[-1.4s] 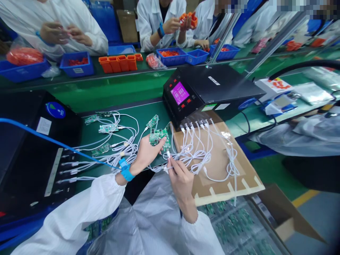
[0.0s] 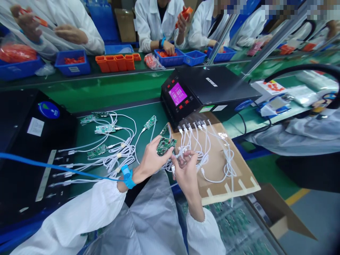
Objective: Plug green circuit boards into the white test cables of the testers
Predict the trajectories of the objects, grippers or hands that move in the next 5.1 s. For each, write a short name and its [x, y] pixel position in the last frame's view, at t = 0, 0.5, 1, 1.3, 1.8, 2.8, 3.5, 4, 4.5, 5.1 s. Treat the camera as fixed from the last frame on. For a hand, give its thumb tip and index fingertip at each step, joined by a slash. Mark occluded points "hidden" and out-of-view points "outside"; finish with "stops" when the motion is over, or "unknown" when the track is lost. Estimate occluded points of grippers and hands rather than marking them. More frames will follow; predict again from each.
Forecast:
green circuit board: [166, 145] [168, 150] [169, 152] [169, 153] [171, 154] [174, 158] [176, 159] [181, 163] [170, 151] [162, 142]
white test cable: [174, 169] [177, 166] [177, 165] [176, 165] [177, 165] [178, 165] [180, 166] [184, 170] [178, 169] [186, 171]
left hand: [172, 146]/[169, 148] [173, 151]/[175, 148] [174, 153]/[177, 148] [173, 154]/[177, 148] [175, 156]/[180, 150] [172, 159]/[183, 153] [174, 160]/[187, 153] [178, 163]/[190, 159] [173, 152]/[177, 146] [164, 145]/[164, 138]
right hand: [172, 155]/[182, 155] [180, 155]/[184, 146] [183, 156]/[182, 151] [181, 157]/[181, 151] [182, 156]/[182, 151] [184, 154]/[183, 152] [184, 155]/[183, 153] [191, 156]/[189, 157] [186, 155]/[187, 149] [197, 165]/[184, 162]

